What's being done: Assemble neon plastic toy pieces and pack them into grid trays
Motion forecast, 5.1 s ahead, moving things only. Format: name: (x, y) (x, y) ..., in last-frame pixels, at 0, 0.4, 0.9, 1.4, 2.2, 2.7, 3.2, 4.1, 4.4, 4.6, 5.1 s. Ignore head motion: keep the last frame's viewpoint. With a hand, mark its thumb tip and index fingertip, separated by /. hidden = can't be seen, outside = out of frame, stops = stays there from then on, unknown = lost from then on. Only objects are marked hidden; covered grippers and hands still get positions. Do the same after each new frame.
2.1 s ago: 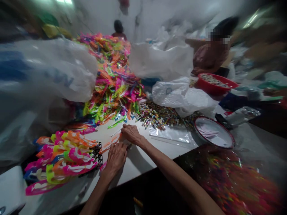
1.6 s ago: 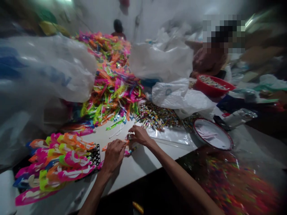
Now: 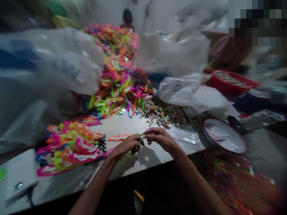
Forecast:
black grid tray of neon toys: (71, 146) (71, 146) (71, 146) (71, 146) (75, 146) (77, 148) (76, 149) (73, 147) (74, 146) (74, 148) (74, 145)
green plastic toy piece: (135, 146) (131, 154) (135, 164) (110, 146) (105, 130) hidden hidden hidden hidden hidden hidden
pink plastic toy piece: (109, 152) (109, 152) (109, 152) (109, 152) (109, 152) (115, 138) (114, 129) hidden hidden hidden hidden
orange plastic toy piece: (121, 137) (121, 137) (121, 137) (121, 137) (121, 137) (121, 137) (121, 137) (121, 137) (120, 128) (120, 123) (101, 139)
small cylindrical toy part: (143, 137) (141, 143) (139, 158) hidden hidden hidden hidden hidden hidden hidden hidden
left hand: (138, 148)/(142, 147) (139, 148)/(141, 151) (140, 158)/(137, 166) (71, 145)/(80, 123) (80, 141)/(88, 124) (81, 141)/(89, 124) (81, 140)/(88, 123) (82, 143)/(90, 125) (79, 148)/(88, 130) (78, 152)/(89, 139) (81, 150)/(89, 138)
right hand: (146, 136)/(143, 136) (144, 142)/(142, 142) (141, 160)/(139, 158) (119, 162)/(121, 162) (104, 143)/(104, 144) (123, 137)/(121, 136) (113, 146)/(113, 145) (101, 155)/(100, 157) (131, 128)/(128, 128) (128, 132)/(127, 133) (104, 149)/(105, 152)

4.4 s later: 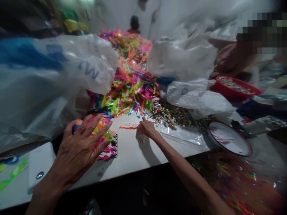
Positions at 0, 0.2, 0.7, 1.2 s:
black grid tray of neon toys: (101, 139) (100, 140) (99, 138) (96, 136)
orange plastic toy piece: (131, 127) (131, 122) (114, 134) hidden
left hand: (105, 140)/(112, 125) (105, 143)/(112, 134) (106, 143)/(111, 132) (108, 142)/(116, 128)
right hand: (141, 128)/(139, 127) (139, 131)/(137, 131) (118, 145)/(118, 148) (117, 143)/(116, 146)

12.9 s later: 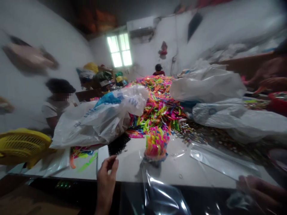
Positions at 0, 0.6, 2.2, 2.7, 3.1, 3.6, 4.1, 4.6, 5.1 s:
black grid tray of neon toys: (157, 145) (157, 145) (157, 145) (157, 145) (157, 145) (157, 145) (157, 145) (157, 145) (161, 163)
clear plastic bag: (165, 194) (180, 182) hidden (199, 124) (178, 123) (154, 123) (155, 104) (154, 125) (156, 130)
left hand: (124, 162)/(122, 160) (187, 192)/(182, 201) unknown

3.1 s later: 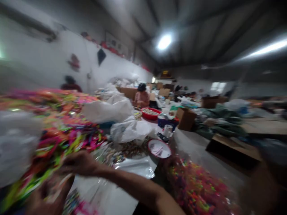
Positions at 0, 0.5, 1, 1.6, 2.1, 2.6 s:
black grid tray of neon toys: (78, 206) (78, 206) (78, 206) (78, 206) outside outside
clear plastic bag: (95, 163) (49, 188) (51, 148) (56, 181) (61, 189) (64, 195)

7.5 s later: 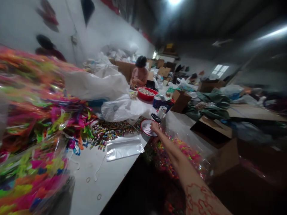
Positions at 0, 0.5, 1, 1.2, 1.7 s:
black grid tray of neon toys: (31, 182) (31, 182) (31, 182) (33, 179) (26, 200)
clear plastic bag: (38, 170) (38, 170) (38, 170) (40, 167) (62, 165)
white paper label: hidden hidden (111, 125) outside outside

